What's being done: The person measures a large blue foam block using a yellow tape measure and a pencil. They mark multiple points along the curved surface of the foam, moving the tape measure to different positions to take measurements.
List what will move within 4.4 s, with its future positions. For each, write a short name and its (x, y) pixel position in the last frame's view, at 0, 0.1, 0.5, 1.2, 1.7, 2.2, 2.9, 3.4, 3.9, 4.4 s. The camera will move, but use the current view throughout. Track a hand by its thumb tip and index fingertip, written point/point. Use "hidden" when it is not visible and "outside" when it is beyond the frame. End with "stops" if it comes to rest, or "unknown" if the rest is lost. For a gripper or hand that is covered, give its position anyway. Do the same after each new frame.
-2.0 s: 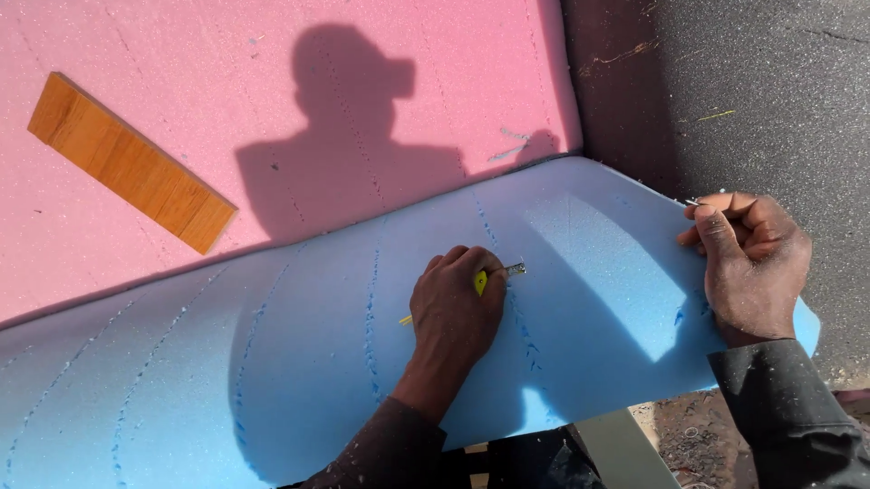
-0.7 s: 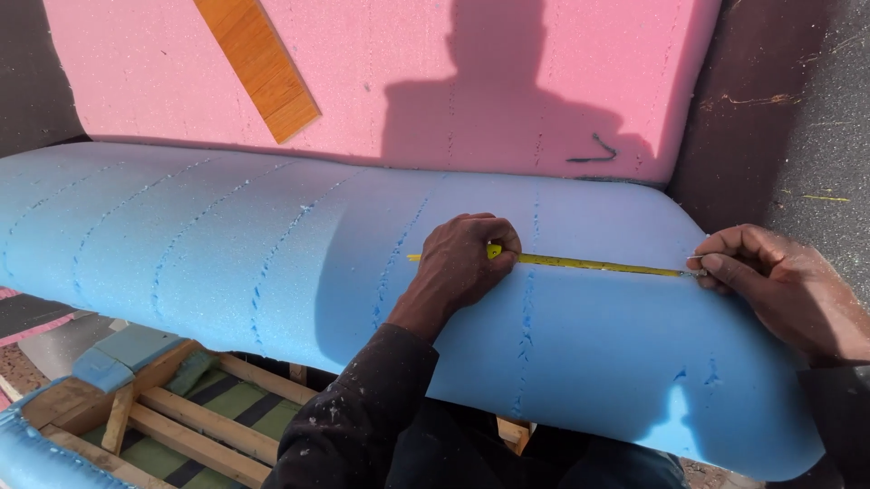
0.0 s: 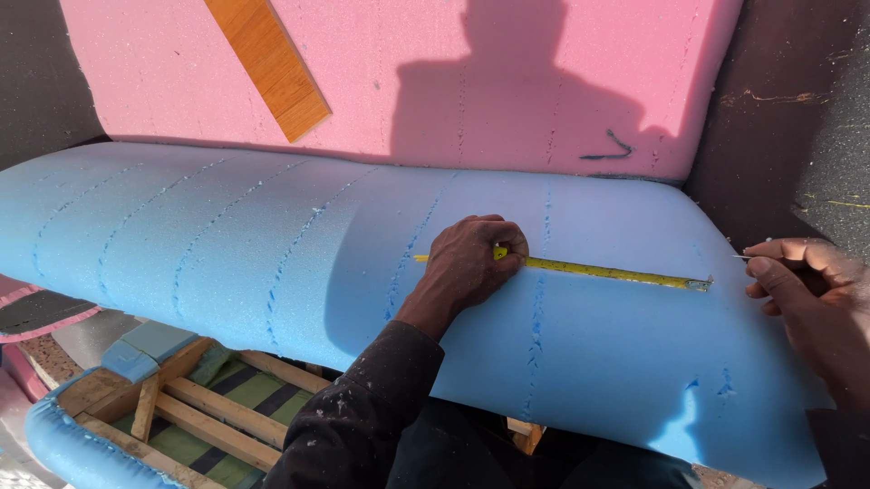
yellow measuring tape: (561, 268) (562, 266) (564, 263) (560, 256) (610, 248) (619, 261) (608, 268) (613, 268) (619, 271) (612, 269)
small metal marking nail: (741, 257) (736, 253) (733, 271) (731, 312) (726, 278) (735, 302) (738, 358) (756, 310) (747, 346) (735, 415)
left hand: (500, 256)/(517, 264) (508, 252)/(521, 263) (519, 249)/(523, 263) (519, 248)/(524, 257) (548, 279)/(550, 284) (570, 290)/(572, 291) stops
right hand: (759, 257)/(748, 251) (754, 256)/(744, 251) (750, 275)/(737, 271) (749, 316)/(736, 312) (741, 280)/(728, 280) (753, 303)/(740, 302) (756, 368)/(747, 360) (773, 322)/(765, 317) (764, 347)/(754, 341) (758, 434)/(745, 428)

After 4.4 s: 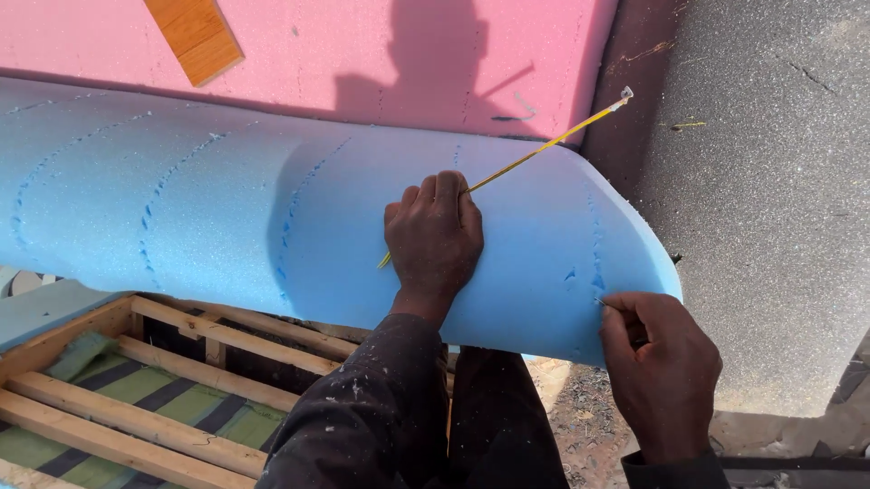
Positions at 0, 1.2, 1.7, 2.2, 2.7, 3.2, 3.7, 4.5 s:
yellow measuring tape: (500, 173) (501, 184) (498, 186) (507, 176) (512, 163) (511, 165) (509, 155) (469, 136)
small metal marking nail: (601, 302) (580, 370) (570, 376) (575, 369) (629, 316) (617, 182) (596, 171) (579, 139)
left hand: (459, 197)/(460, 197) (459, 205)/(459, 208) (460, 207)/(457, 209) (461, 203)/(457, 206) (466, 197)/(466, 196) (472, 190)/(473, 191) (462, 177)/(465, 175) (440, 126)/(444, 138)
right hand: (617, 313)/(608, 313) (594, 375)/(587, 369) (576, 382)/(576, 380) (579, 378)/(579, 374) (644, 316)/(647, 306) (629, 183)/(617, 169) (607, 167)/(597, 163) (592, 135)/(584, 138)

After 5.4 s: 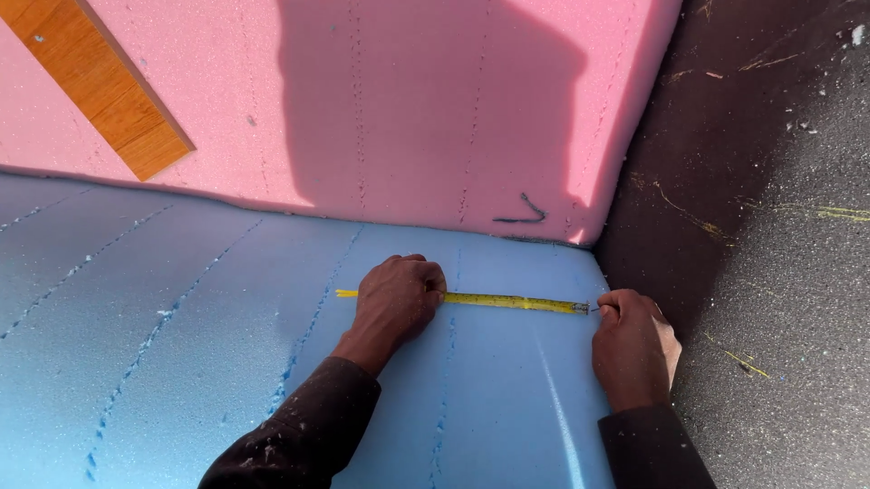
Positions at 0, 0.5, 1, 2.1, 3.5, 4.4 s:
yellow measuring tape: (464, 299) (464, 299) (462, 296) (466, 281) (463, 283) (473, 240)
small metal marking nail: (594, 308) (588, 308) (603, 318) (585, 272) (605, 360) (587, 264)
left hand: (431, 287)/(439, 300) (431, 288)/(438, 301) (429, 287)/(437, 298) (431, 283)/(439, 284) (431, 280)/(439, 288) (447, 233)/(449, 237)
right hand: (611, 313)/(600, 307) (600, 308)/(590, 306) (619, 322)/(608, 316) (597, 274)/(589, 273) (618, 364)/(606, 353) (603, 269)/(594, 266)

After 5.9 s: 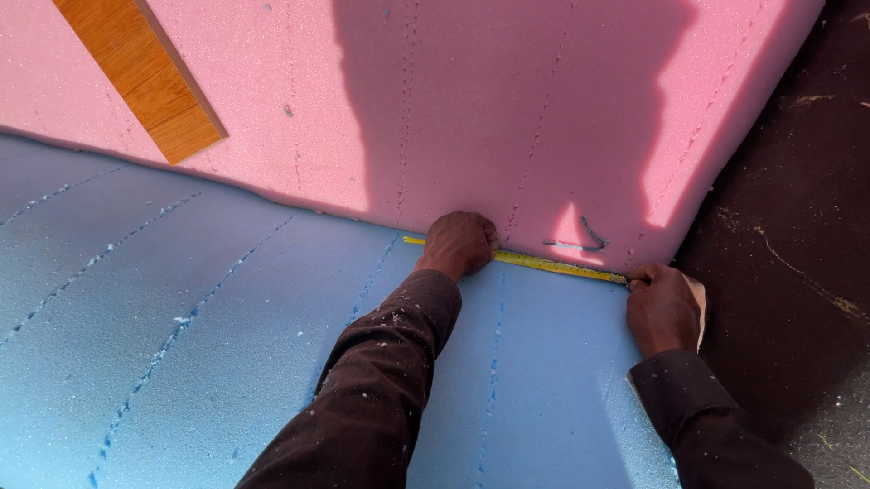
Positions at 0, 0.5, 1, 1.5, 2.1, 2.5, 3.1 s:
small metal marking nail: (628, 284) (626, 289) (627, 279) (629, 282) (637, 286) (632, 277) (638, 334)
right hand: (643, 283)/(627, 276) (643, 301)/(627, 292) (645, 284)/(628, 278) (649, 289)/(633, 286) (657, 291)/(641, 290) (653, 281)/(639, 287) (653, 338)/(642, 336)

